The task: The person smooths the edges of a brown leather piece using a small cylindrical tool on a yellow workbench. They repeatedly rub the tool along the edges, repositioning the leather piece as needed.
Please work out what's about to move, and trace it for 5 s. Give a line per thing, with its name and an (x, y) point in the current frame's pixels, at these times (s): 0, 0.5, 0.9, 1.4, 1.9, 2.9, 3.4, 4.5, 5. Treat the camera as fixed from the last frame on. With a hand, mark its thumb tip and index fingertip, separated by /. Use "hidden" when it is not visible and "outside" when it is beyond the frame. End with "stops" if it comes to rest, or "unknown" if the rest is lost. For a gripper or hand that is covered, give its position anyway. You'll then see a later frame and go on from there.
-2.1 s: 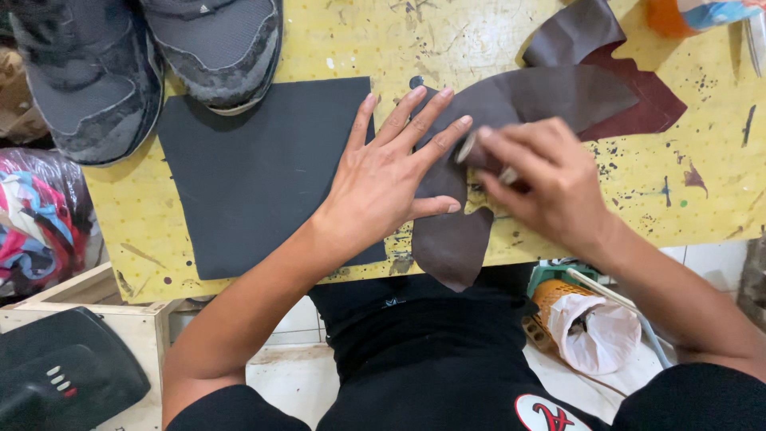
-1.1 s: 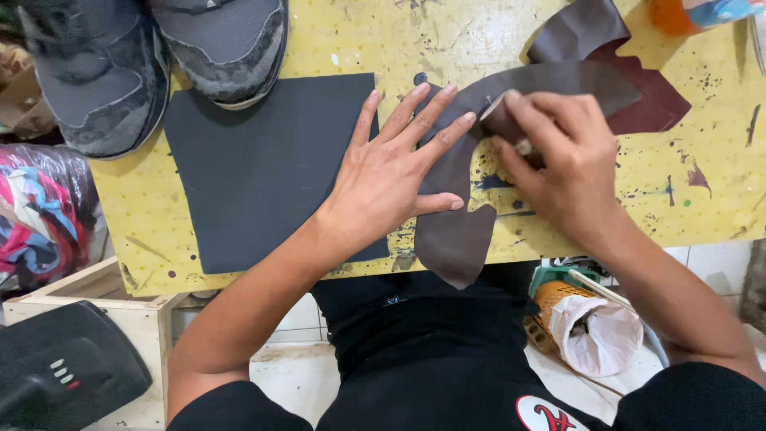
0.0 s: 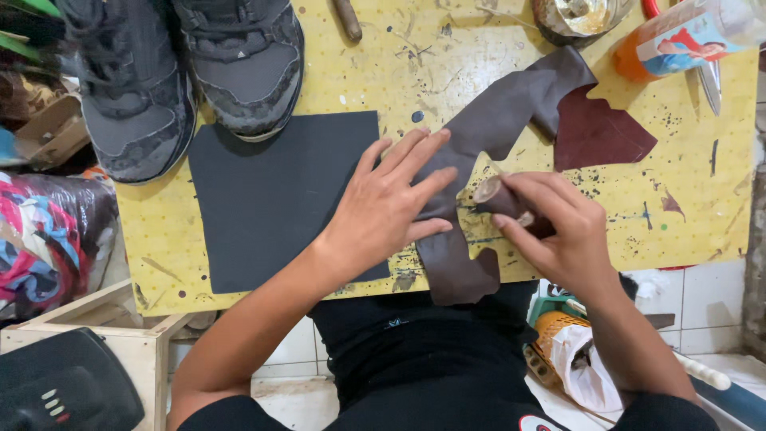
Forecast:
brown cylindrical sanding tool: (507, 204) (473, 205) (488, 166) (469, 201) (470, 205) (541, 178) (470, 198) (468, 205) (486, 174)
left hand: (446, 225)/(449, 177) (444, 218)/(459, 157) (443, 219)/(459, 153) (443, 220)/(458, 152) (442, 221)/(459, 152) (443, 221)/(458, 151) (447, 223)/(465, 148) stops
right hand: (495, 214)/(503, 181) (465, 215)/(462, 183) (476, 179)/(481, 142) (460, 213)/(458, 177) (457, 215)/(457, 183) (567, 141)/(525, 138) (468, 210)/(466, 175) (464, 212)/(459, 186) (486, 178)/(483, 152)

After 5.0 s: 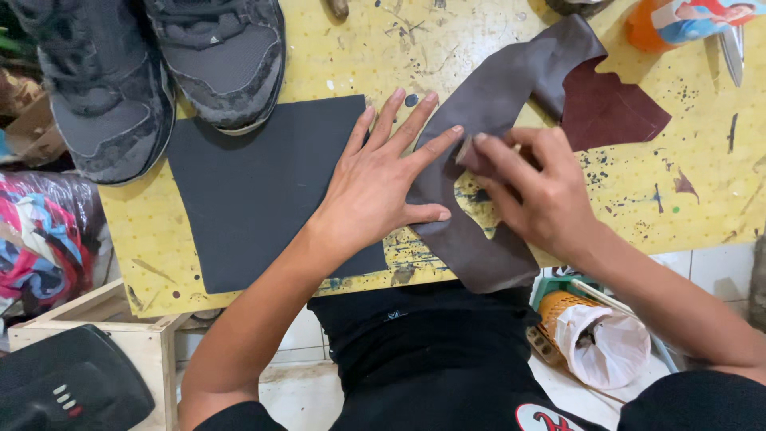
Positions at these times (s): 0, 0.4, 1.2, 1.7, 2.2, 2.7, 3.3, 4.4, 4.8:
brown cylindrical sanding tool: (486, 163) (472, 189) (478, 161) (499, 126) (494, 139) (577, 99) (518, 130) (528, 135) (498, 170)
long curved brown leather piece: (464, 117) (461, 120) (461, 113) (456, 113) (456, 115) (448, 155) (433, 201) (429, 229) (432, 237)
left hand: (445, 215)/(460, 130) (445, 216)/(459, 131) (445, 217)/(456, 124) (443, 214)/(457, 122) (443, 216)/(455, 125) (459, 213)/(425, 176) (436, 202)/(451, 167) (447, 205)/(452, 142) (439, 231)/(461, 138)
right hand: (486, 167)/(483, 139) (469, 195)/(466, 165) (474, 173)/(474, 137) (493, 135)/(499, 97) (485, 154)/(492, 111) (570, 106)/(594, 57) (510, 135)/(520, 87) (514, 144)/(524, 106) (482, 187)/(484, 140)

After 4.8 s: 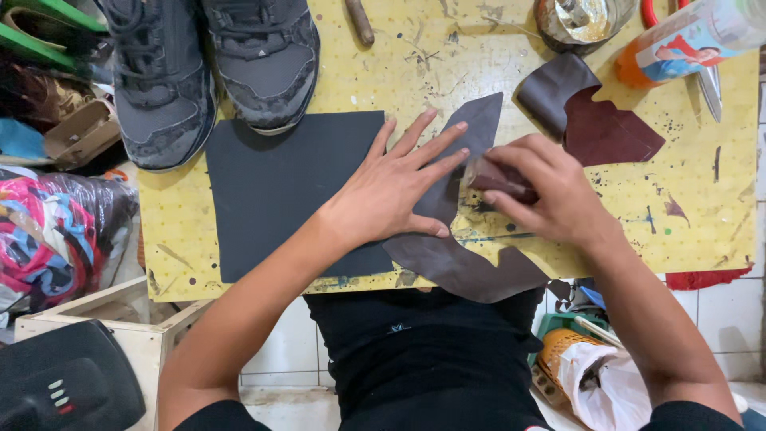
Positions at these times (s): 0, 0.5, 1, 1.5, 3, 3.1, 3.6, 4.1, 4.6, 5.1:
brown cylindrical sanding tool: (500, 180) (480, 178) (467, 209) (464, 207) (474, 188) (493, 168) (494, 165) (507, 180) (537, 318) (583, 300)
left hand: (445, 238)/(467, 151) (443, 238)/(470, 138) (443, 241)/(467, 137) (440, 239)/(466, 135) (441, 240)/(466, 134) (444, 241)/(467, 133) (443, 238)/(467, 132) (444, 242)/(467, 134) (448, 241)/(471, 153) (453, 233)/(464, 157)
right hand: (486, 195)/(488, 153) (466, 186)/(470, 154) (457, 225)/(456, 190) (454, 220)/(458, 184) (463, 196)/(472, 161) (480, 172)/(492, 143) (484, 167)/(497, 141) (497, 181)/(509, 151) (531, 336)/(517, 311) (558, 314)/(567, 288)

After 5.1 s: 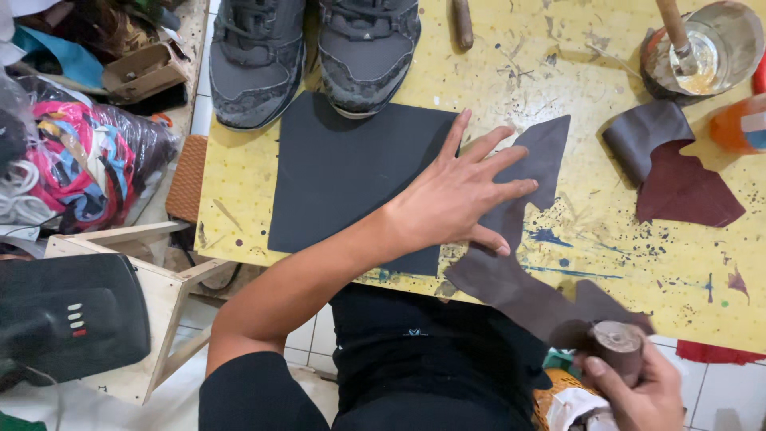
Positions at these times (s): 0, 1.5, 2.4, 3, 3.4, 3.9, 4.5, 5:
brown cylindrical sanding tool: (616, 352) (557, 219) (560, 204) (574, 199) (554, 220) (612, 194) (608, 175) (623, 276)
long curved brown leather piece: (493, 266) (542, 259) (544, 259) (544, 258) (540, 262) (548, 259) (547, 259) (548, 240)
left hand: (507, 255)/(538, 183) (531, 234)/(541, 167) (530, 238)/(547, 157) (530, 239)/(550, 157) (529, 237)/(547, 158) (530, 239)/(548, 158) (527, 243)/(543, 158) (505, 184)/(493, 149)
right hand: (588, 359)/(600, 335) (539, 234)/(554, 191) (544, 212)/(559, 178) (559, 201)/(577, 169) (539, 222)/(552, 192) (597, 192)/(624, 158) (592, 180)/(615, 145) (615, 278)/(641, 257)

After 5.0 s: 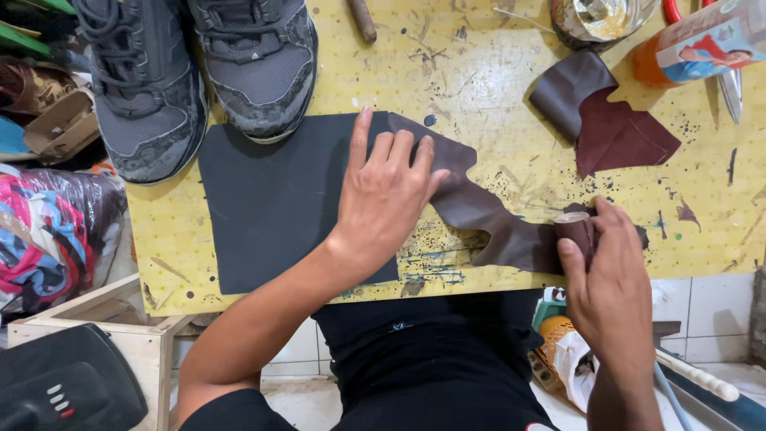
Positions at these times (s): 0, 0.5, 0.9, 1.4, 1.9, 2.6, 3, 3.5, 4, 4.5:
brown cylindrical sanding tool: (576, 237) (597, 178) (548, 111) (553, 193) (469, 261) (449, 247) (468, 218) (442, 256) (488, 189) (472, 220)
long curved brown leather piece: (497, 219) (514, 233) (506, 168) (506, 158) (517, 152) (515, 146) (516, 145) (514, 148) (515, 143) (518, 139)
black square sheet: (300, 201) (302, 208) (310, 245) stops
left hand: (443, 172)/(422, 140) (416, 191)/(442, 182) (465, 250)/(446, 200) (446, 261)/(456, 231) (444, 301)/(441, 276) (447, 315)/(437, 281) (443, 309)/(438, 278) (441, 307)/(437, 281) (443, 305)/(440, 274) (462, 305)/(449, 259)
right hand: (568, 242)/(590, 214) (584, 211)/(604, 155) (540, 135)/(545, 95) (546, 206)/(559, 174) (460, 278)/(464, 238) (445, 260)/(440, 222) (458, 222)/(465, 191) (434, 269)/(434, 233) (475, 191)/(483, 159) (462, 232)/(469, 193)

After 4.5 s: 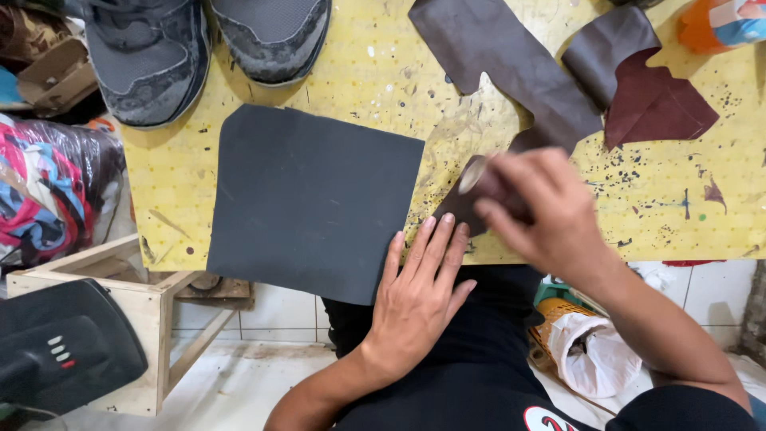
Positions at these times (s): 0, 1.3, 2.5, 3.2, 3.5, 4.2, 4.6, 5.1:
brown cylindrical sanding tool: (493, 187) (449, 226) (465, 237) (488, 216) (491, 221) (445, 269) (472, 226) (436, 256)
left hand: (473, 276)/(464, 228) (442, 286)/(436, 248) (445, 279)/(440, 245) (411, 242)/(440, 228) (462, 189)/(479, 161) (469, 185)/(478, 160) (468, 183)/(478, 161) (473, 183)/(475, 180)
right hand: (481, 199)/(493, 157) (443, 236)/(446, 197) (459, 249)/(457, 211) (474, 217)/(491, 183) (479, 225)/(489, 191) (435, 285)/(440, 248) (463, 230)/(479, 199) (424, 263)/(430, 236)

